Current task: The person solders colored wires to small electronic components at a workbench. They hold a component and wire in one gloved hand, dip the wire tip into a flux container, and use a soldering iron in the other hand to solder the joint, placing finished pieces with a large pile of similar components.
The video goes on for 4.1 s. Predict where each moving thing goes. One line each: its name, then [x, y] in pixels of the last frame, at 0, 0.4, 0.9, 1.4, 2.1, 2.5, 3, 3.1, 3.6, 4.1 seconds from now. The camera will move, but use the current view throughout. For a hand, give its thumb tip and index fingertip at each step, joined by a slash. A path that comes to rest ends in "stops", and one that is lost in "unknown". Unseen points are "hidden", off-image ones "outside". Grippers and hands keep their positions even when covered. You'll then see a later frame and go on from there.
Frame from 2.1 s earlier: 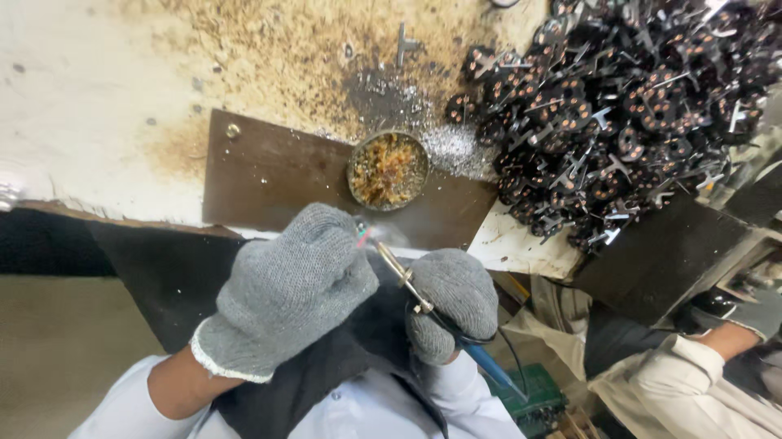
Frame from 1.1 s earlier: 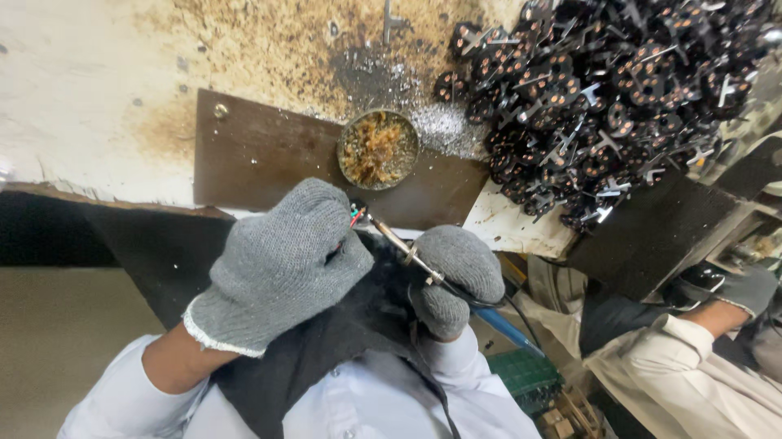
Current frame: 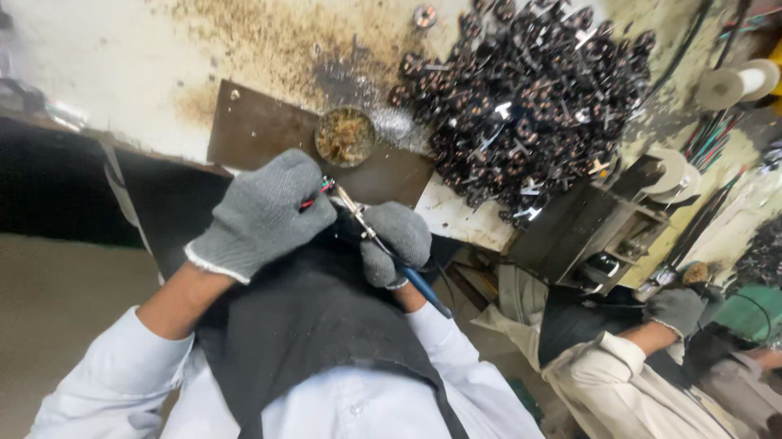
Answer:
soldering iron with blue handle: [389, 252] [402, 246] [408, 246] [493, 277] [421, 226] [431, 223] [411, 222] [407, 223] [469, 207] [537, 253]
black cable with red and green wires: [309, 204] [316, 203] [316, 206] [317, 203] [274, 186] [270, 177] [236, 214] outside hidden hidden
small round black component: [329, 184] [329, 184] [329, 184] [329, 184] [329, 184] [329, 184] [330, 189] outside hidden hidden
left hand: [330, 203]/[310, 192] [336, 200]/[316, 194] [337, 202]/[319, 197] [338, 198]/[318, 194] [300, 176]/[281, 178] [290, 165]/[274, 156] [228, 209]/[237, 187] [445, 5]/outside unknown
right hand: [356, 240]/[360, 222] [372, 233]/[377, 217] [378, 236]/[378, 225] [454, 226]/[453, 203] [402, 211]/[399, 192] [422, 209]/[430, 190] [392, 208]/[401, 181] [391, 198]/[401, 174] [473, 170]/[477, 134] [548, 220]/[582, 198]

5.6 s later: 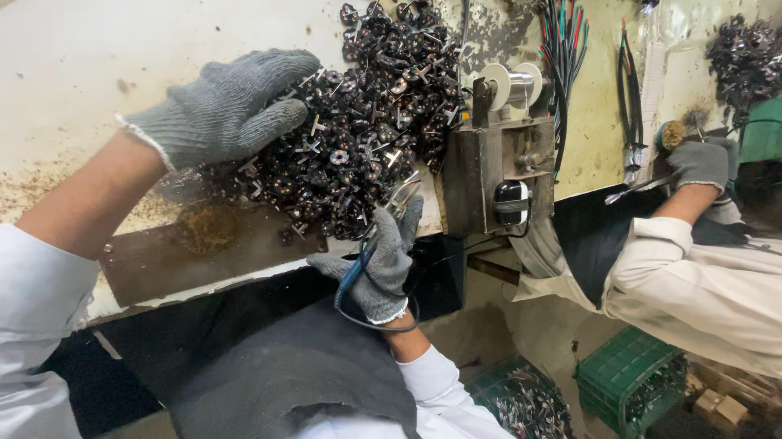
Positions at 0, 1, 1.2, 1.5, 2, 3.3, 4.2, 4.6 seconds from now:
soldering iron with blue handle: [370, 244] [437, 237] [459, 250] [352, 292] [337, 265] [306, 287] [332, 282] [374, 253]
pile of round black components: [348, 134] [328, 134] stops
black cable with red and green wires: hidden hidden hidden hidden hidden [77, 233] [244, 328] [261, 310]
left hand: [298, 114]/[308, 65] [266, 331]/[264, 288] [276, 336]/[278, 301] [247, 329]/[246, 312] [20, 267]/[19, 261] [91, 254]/[73, 243] [230, 344]/[240, 322] [268, 313]/[265, 302]
right hand: [307, 251]/[369, 202] [410, 267]/[459, 210] [442, 261]/[442, 213] [339, 262]/[348, 240] [302, 240]/[303, 227] [291, 261]/[286, 251] [299, 286]/[315, 257] [325, 263]/[340, 241]

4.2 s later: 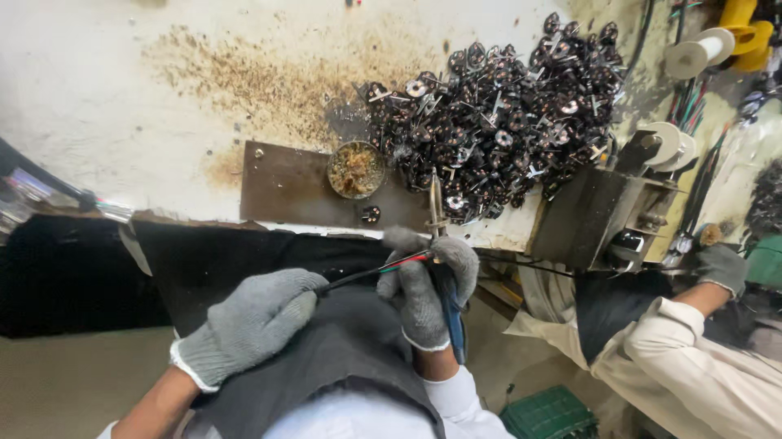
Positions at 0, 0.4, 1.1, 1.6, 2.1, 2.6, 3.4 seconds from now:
soldering iron with blue handle: [445, 268] [480, 255] [430, 260] [425, 256] [420, 266] [429, 260] [432, 251]
black cable with red and green wires: [336, 283] [352, 271] [359, 263] [357, 269] [325, 288] [367, 279] [325, 239]
left hand: [313, 294]/[325, 276] [360, 277]/[357, 264] [361, 270]/[356, 259] [350, 268]/[354, 278] [310, 277]/[327, 293] [360, 284]/[356, 271] [334, 224]/[329, 216]
right hand: [409, 261]/[433, 239] [429, 247]/[441, 230] [380, 269]/[423, 231] [371, 276]/[409, 229] [370, 278]/[412, 235] [377, 272]/[426, 228] [398, 242]/[432, 219]

